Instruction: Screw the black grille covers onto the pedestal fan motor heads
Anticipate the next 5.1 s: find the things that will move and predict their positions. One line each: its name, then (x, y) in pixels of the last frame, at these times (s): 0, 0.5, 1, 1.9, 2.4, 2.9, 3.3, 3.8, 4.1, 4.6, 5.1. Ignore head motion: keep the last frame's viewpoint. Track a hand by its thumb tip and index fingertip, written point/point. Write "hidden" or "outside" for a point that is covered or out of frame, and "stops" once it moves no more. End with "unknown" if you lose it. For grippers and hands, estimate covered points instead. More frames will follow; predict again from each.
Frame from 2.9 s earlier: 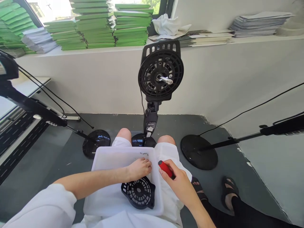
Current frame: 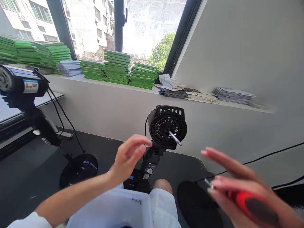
red-handled screwdriver: (247, 203) (186, 124) (185, 121) (186, 123) (187, 122) (186, 120) (184, 119) (186, 120) (241, 128) (231, 120) (218, 130)
small metal screw: (208, 183) (172, 123) (171, 122) (171, 124) hidden hidden hidden hidden (173, 121) stops
left hand: (147, 147)/(152, 145) (167, 116)/(170, 105) (168, 115)/(174, 105) (168, 116)/(175, 106) (169, 115)/(176, 105) (168, 115)/(175, 106) (170, 125)/(175, 106) (172, 122)/(175, 118) stops
right hand: (208, 168)/(208, 172) (174, 123)/(174, 123) (174, 122)/(175, 123) (173, 124)/(173, 124) (174, 122)/(174, 123) (172, 121)/(175, 122) (170, 119)/(174, 108) (172, 118)/(175, 107) (271, 107)/(244, 124) (299, 99)/(225, 122) (279, 130)/(214, 134)

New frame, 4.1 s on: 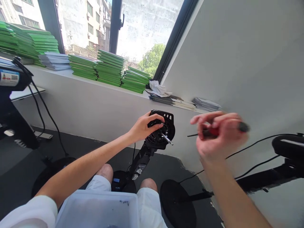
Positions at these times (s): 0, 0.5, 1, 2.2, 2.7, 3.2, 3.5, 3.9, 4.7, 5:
red-handled screwdriver: (215, 132) (210, 127) (202, 134) (192, 131) (191, 129) (191, 130) (194, 128) (195, 131) (196, 131) (198, 127)
left hand: (162, 123)/(164, 122) (162, 124)/(164, 123) (161, 123)/(163, 122) (155, 116)/(160, 112) (165, 114)/(166, 108) stops
right hand: (234, 119)/(217, 129) (249, 116)/(205, 128) (238, 135)/(198, 136) (189, 128)/(205, 132) (186, 129)/(195, 123) (184, 131)/(194, 125) (190, 127)/(202, 121) (186, 128)/(200, 128) (186, 133)/(197, 124) (191, 133)/(203, 123)

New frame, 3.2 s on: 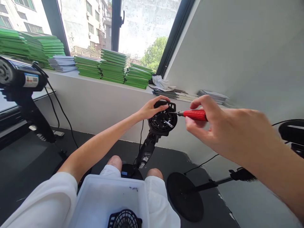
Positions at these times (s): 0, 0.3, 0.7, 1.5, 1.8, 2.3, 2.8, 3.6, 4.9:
red-handled screwdriver: (192, 115) (195, 113) (196, 116) (196, 114) (197, 111) (195, 114) (194, 115) (193, 115) (191, 112)
right hand: (186, 115)/(195, 111) (191, 112)/(203, 107) (187, 112)/(201, 114) (186, 114)/(197, 110) (190, 114)/(203, 109) (189, 116)/(201, 112) (186, 114)/(197, 113) (185, 113)/(195, 112) (192, 106)/(206, 114)

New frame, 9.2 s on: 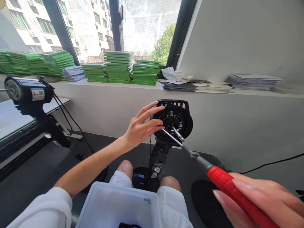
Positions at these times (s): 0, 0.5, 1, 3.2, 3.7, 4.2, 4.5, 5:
red-handled screwdriver: hidden hidden (182, 148) hidden hidden hidden (183, 133) (181, 140)
left hand: (162, 127)/(163, 125) (164, 126)/(164, 123) (162, 123)/(161, 125) (164, 120)/(166, 115) (163, 120)/(165, 115) (159, 122)/(163, 118) (160, 126)/(162, 120) (162, 127)/(159, 114)

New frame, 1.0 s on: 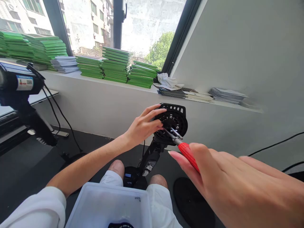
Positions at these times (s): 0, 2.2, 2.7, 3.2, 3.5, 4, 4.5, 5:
red-handled screwdriver: (186, 151) hidden hidden hidden (187, 138) (184, 144) (190, 139) (196, 135)
left hand: (163, 126)/(161, 128) (163, 123)/(165, 119) (163, 123)/(165, 119) (159, 125)/(163, 122) (159, 129)/(162, 123) (161, 129)/(160, 117) (161, 130)/(162, 126) (164, 136)/(162, 121)

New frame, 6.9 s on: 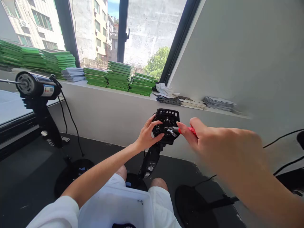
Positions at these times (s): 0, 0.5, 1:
red-handled screwdriver: (188, 130) (177, 134) (182, 129)
right hand: (182, 127)/(194, 135) (177, 134)/(186, 136) (180, 130)/(193, 132)

